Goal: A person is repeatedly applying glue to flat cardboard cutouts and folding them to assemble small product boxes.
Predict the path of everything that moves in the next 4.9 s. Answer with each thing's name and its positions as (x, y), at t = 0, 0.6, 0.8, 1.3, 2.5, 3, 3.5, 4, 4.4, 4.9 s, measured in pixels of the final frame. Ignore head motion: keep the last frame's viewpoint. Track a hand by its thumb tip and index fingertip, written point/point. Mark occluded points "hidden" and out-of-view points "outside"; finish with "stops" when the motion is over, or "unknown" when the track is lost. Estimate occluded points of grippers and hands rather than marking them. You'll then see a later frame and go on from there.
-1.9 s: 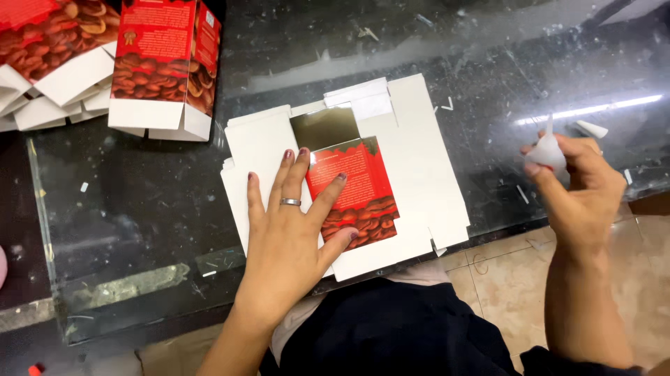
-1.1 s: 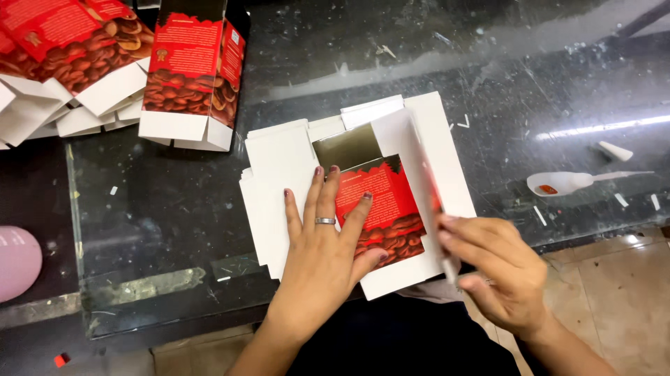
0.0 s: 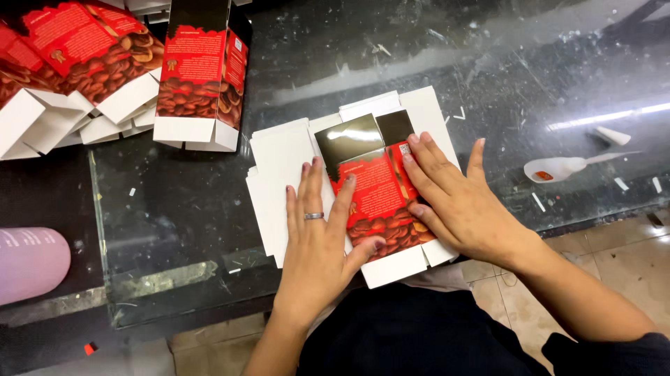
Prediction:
small white glue bottle: (554, 169) (554, 169) (554, 169) (554, 169) (554, 169) (554, 169) (554, 169) (554, 169) (560, 165) (480, 164)
red and black printed cardboard box: (382, 198) (403, 197) (413, 214) (350, 203) (384, 217) outside hidden hidden hidden hidden
red and black printed cardboard box: (293, 178) (293, 178) (293, 178) (293, 178) (293, 178) (293, 178) (357, 199) (353, 194) (363, 187) (355, 183)
left hand: (385, 240)/(357, 178) (359, 230)/(319, 182) (367, 243)/(347, 196) (303, 245)/(268, 197) (397, 261)/(380, 212) (328, 79)/(292, 10) (283, 202)/(225, 161) (390, 249)/(381, 199) (357, 213)/(346, 174) (365, 229)/(358, 182)
right hand: (414, 206)/(403, 159) (429, 214)/(511, 125) (440, 170)/(505, 76) (392, 262)/(431, 145) (438, 202)/(399, 133) (511, 150)/(500, 81) (405, 230)/(394, 178) (394, 263)/(383, 225) (547, 176)/(615, 127) (469, 168)/(467, 156)

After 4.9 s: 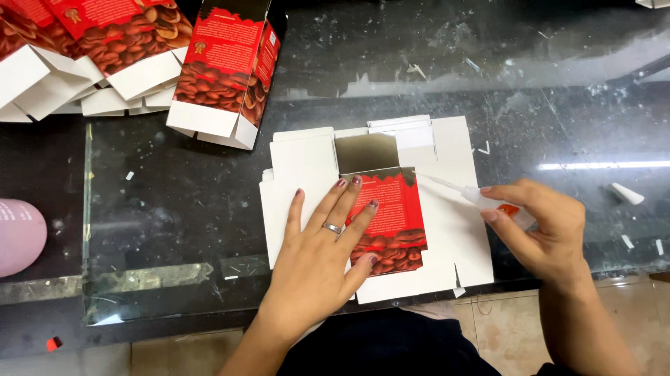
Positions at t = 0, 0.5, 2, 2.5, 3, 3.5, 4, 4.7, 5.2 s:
small white glue bottle: (502, 208) (497, 201) (499, 237) (504, 269) (505, 261) (568, 228) (559, 206) stops
red and black printed cardboard box: (385, 214) (386, 216) (387, 218) (387, 218) (386, 220) (389, 222) (399, 228) (401, 232) (393, 225)
left hand: (376, 257)/(376, 206) (376, 255)/(374, 206) (375, 257)/(374, 206) (375, 256)/(373, 207) (375, 257)/(374, 208) (374, 259)/(373, 209) (391, 268)/(378, 216) (385, 272)/(379, 218) (386, 271)/(378, 216)
right hand: (489, 209)/(489, 197) (480, 198)/(482, 189) (482, 237)/(485, 225) (486, 270)/(489, 253) (487, 258)/(489, 244) (544, 249)/(559, 213) (535, 269)/(550, 231) (437, 231)/(432, 187) (420, 235)/(420, 184)

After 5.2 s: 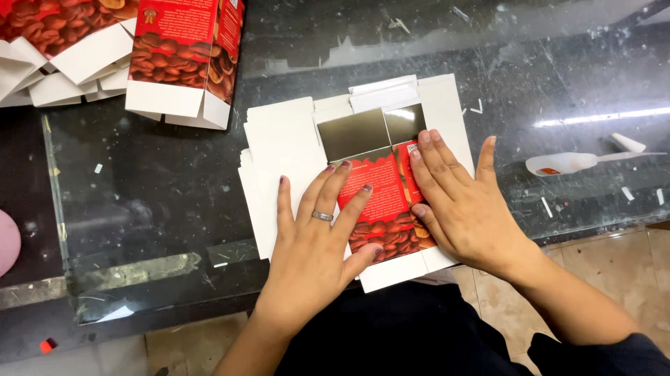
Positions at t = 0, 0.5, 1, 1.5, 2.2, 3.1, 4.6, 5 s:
small white glue bottle: (559, 164) (559, 164) (559, 164) (559, 164) (559, 164) (559, 164) (505, 166) (497, 168)
red and black printed cardboard box: (384, 198) (388, 203) (389, 201) (419, 184) (409, 216) hidden hidden hidden
red and black printed cardboard box: (293, 162) (293, 162) (293, 162) (293, 162) (293, 162) (360, 196) (381, 188) (382, 190)
left hand: (381, 246)/(369, 190) (379, 252)/(366, 193) (356, 234)/(324, 188) (371, 248)/(357, 195) (355, 257)/(348, 201) (287, 246)/(249, 211) (372, 228)/(363, 177) (372, 228)/(362, 177)
right hand: (415, 206)/(412, 152) (417, 208)/(411, 154) (434, 246)/(443, 172) (427, 239)/(487, 164) (461, 212)/(556, 129) (380, 243)/(365, 185) (489, 169)/(486, 155) (478, 166)/(472, 158)

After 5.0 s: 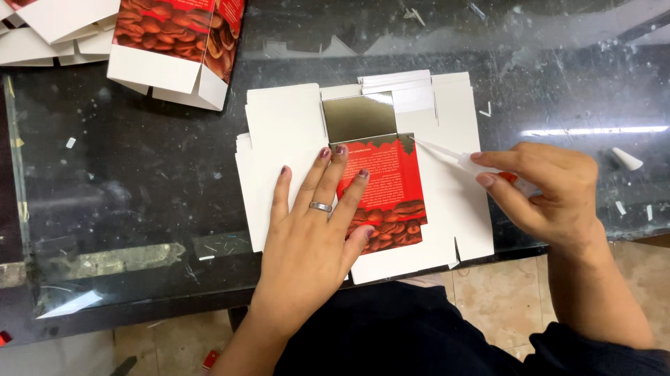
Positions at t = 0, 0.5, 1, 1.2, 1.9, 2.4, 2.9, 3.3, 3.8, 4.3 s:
small white glue bottle: (502, 174) (502, 206) (514, 269) (515, 269) (562, 149) stops
red and black printed cardboard box: (382, 188) (381, 187) (381, 189) (382, 190) (398, 207) (407, 206) (404, 208) (400, 202) (406, 203) (420, 212)
left hand: (371, 227)/(364, 173) (371, 227)/(365, 172) (371, 227)/(364, 172) (371, 227)/(364, 172) (382, 246)/(373, 192) (394, 243)/(379, 191) (394, 245)/(381, 191) (394, 245)/(378, 191) (394, 246)/(381, 190) (380, 237)/(355, 187)
right hand: (484, 171)/(479, 162) (485, 204)/(479, 192) (497, 272)/(488, 255) (497, 272)/(487, 255) (545, 156)/(563, 136) (510, 258)/(491, 214) (471, 243)/(447, 195) (431, 210)/(430, 152) (432, 208)/(429, 151) (473, 219)/(473, 182)

